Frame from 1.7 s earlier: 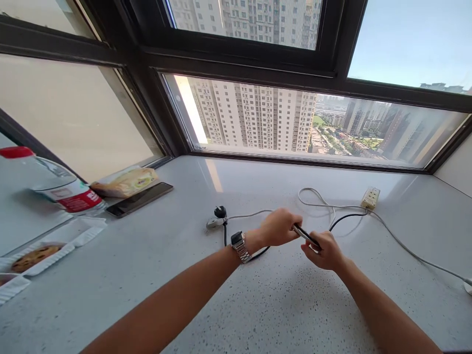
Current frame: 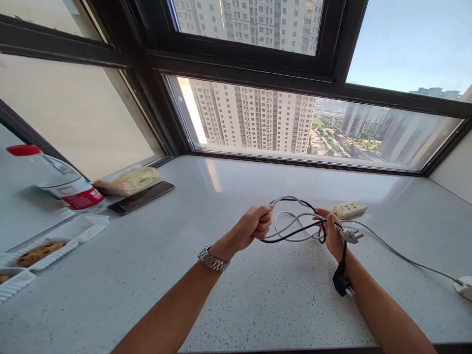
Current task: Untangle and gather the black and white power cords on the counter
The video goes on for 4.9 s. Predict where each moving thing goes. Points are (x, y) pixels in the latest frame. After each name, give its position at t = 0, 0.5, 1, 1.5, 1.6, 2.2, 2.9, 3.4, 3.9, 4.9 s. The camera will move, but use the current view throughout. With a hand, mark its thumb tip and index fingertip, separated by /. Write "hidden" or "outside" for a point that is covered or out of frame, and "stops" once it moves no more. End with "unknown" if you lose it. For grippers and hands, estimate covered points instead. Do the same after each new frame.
black and white power cords: (299, 221) (286, 225) (287, 249) (297, 241) (294, 247) (282, 246) (289, 250) (287, 253) (288, 264) (299, 255)
left hand: (275, 204)/(258, 220) (253, 205)/(254, 214) (257, 221)/(242, 240) (304, 214)/(296, 229) (299, 217)/(295, 228) (281, 205)/(273, 213) (290, 213)/(281, 221) (289, 211)/(283, 214) (296, 217)/(292, 234) (303, 223)/(303, 233)
right hand: (331, 213)/(317, 210) (329, 216)/(318, 228) (321, 206)/(311, 227) (315, 214)/(305, 226) (315, 214)/(305, 227) (298, 235)/(294, 256) (316, 222)/(315, 221) (294, 239)/(298, 249) (295, 261)/(302, 273) (287, 220)/(286, 236)

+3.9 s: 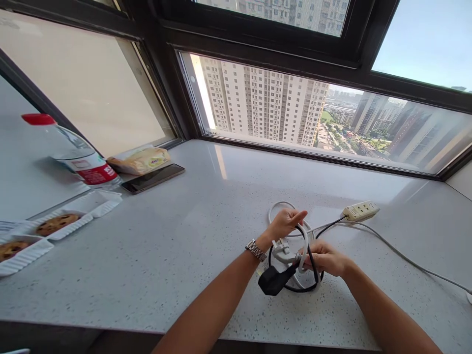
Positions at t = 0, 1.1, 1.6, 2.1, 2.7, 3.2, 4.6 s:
black and white power cords: (296, 258) (310, 250) (285, 236) (309, 232) (307, 235) (286, 225) (278, 217)
left hand: (307, 211)/(301, 228) (320, 217)/(319, 228) (249, 187)/(244, 196) (318, 198)/(307, 208) (266, 176)/(259, 184) (247, 207)/(246, 206) (279, 250)/(289, 237)
right hand: (306, 255)/(311, 268) (297, 213)/(296, 229) (310, 251)/(329, 258) (268, 261)/(273, 259) (334, 258)/(329, 255) unknown

